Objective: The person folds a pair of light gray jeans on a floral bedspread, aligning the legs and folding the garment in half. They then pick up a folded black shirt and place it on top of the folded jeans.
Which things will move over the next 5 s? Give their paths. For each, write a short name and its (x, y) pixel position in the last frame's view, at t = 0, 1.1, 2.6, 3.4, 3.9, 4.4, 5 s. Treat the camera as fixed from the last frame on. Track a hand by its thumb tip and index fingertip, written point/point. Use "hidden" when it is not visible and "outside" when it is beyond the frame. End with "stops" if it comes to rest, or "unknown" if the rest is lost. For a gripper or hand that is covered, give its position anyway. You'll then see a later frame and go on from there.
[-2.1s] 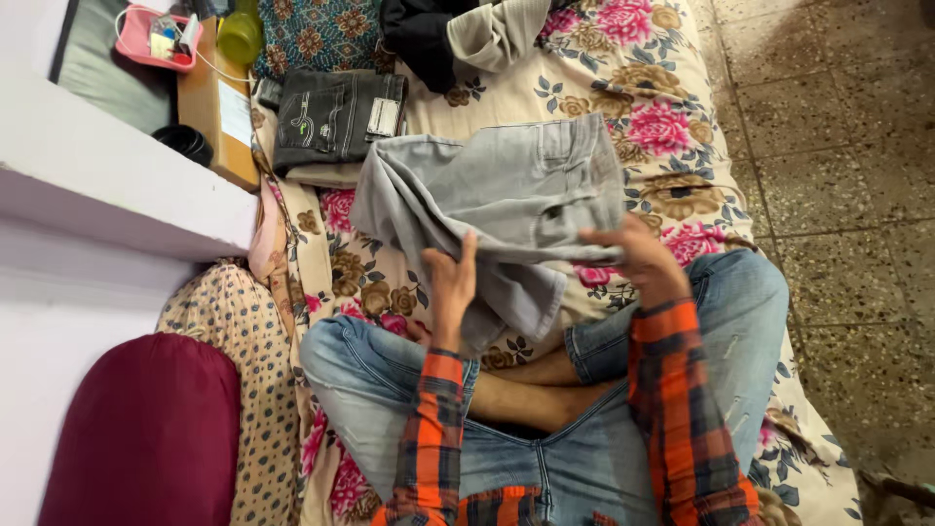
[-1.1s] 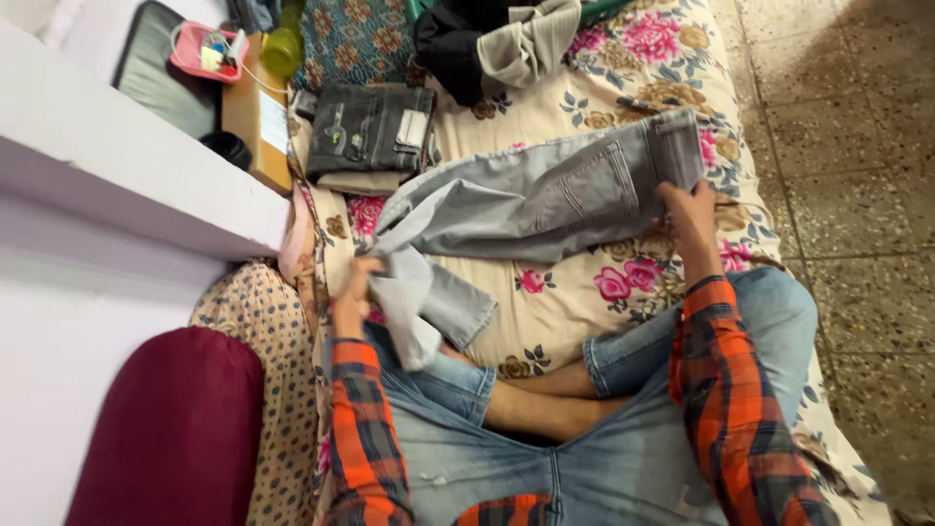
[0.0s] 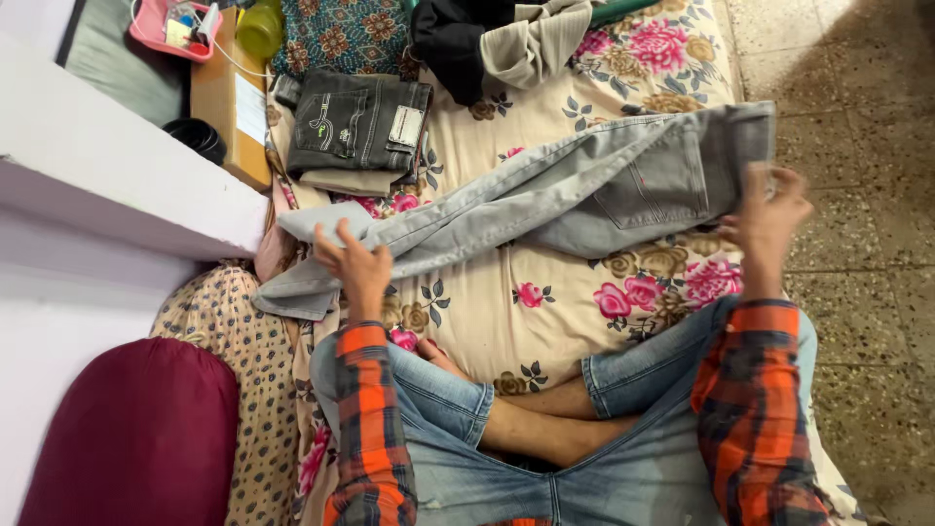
light gray jeans: (548, 197) (556, 217) (586, 258) (580, 260) (577, 232) (572, 244) (570, 240)
left hand: (376, 246)/(347, 220) (460, 295)/(467, 290) (393, 256)/(387, 255) (328, 218)/(342, 221) (267, 209)/(261, 208) (366, 196)/(368, 190) (404, 222)/(407, 219)
right hand: (761, 176)/(782, 174) (610, 213)/(633, 177) (655, 256)/(665, 256) (586, 160)/(584, 121) (635, 113)/(646, 93) (536, 196)/(531, 168) (556, 209)/(550, 191)

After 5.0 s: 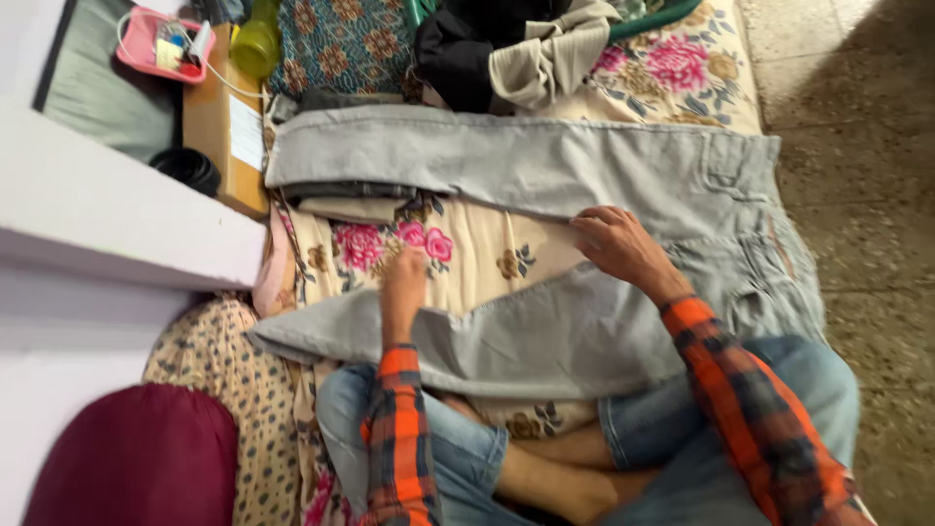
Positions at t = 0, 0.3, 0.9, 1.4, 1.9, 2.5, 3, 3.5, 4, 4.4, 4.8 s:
light gray jeans: (592, 278) (598, 275) (596, 281) (594, 287) (601, 283) (597, 265) (613, 251) (631, 245) (637, 251) (566, 326) (554, 321)
left hand: (418, 257)/(420, 253) (358, 300)/(350, 301) (311, 326)/(291, 318) (451, 306)/(453, 295) (483, 308)/(478, 299) (495, 302)/(490, 286) (510, 221)/(517, 218) (450, 126)/(456, 111) (444, 154)/(448, 144) (424, 289)/(422, 301) (449, 312)/(443, 314)
right hand: (578, 248)/(571, 229) (529, 320)/(526, 295) (552, 323)/(544, 301) (560, 298)/(552, 287) (563, 290)/(558, 276) (605, 268)/(610, 235) (643, 206)/(636, 202) (714, 140)/(721, 114) (762, 157)/(758, 147) (758, 272)/(766, 273) (711, 295)/(721, 287)

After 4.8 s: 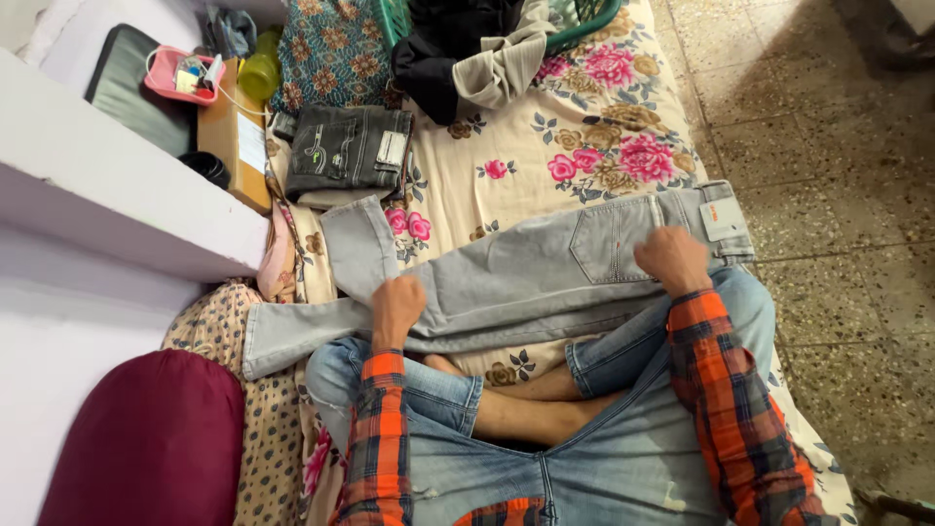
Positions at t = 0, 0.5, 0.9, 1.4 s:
light gray jeans: (511, 285) (513, 283) (515, 278) (511, 226)
left hand: (418, 281)/(414, 286) (446, 265)/(437, 264) (448, 281)/(437, 278) (458, 246)/(449, 225)
right hand: (639, 247)/(648, 242) (599, 225)/(616, 208) (604, 228)/(613, 201) (598, 191)/(609, 153)

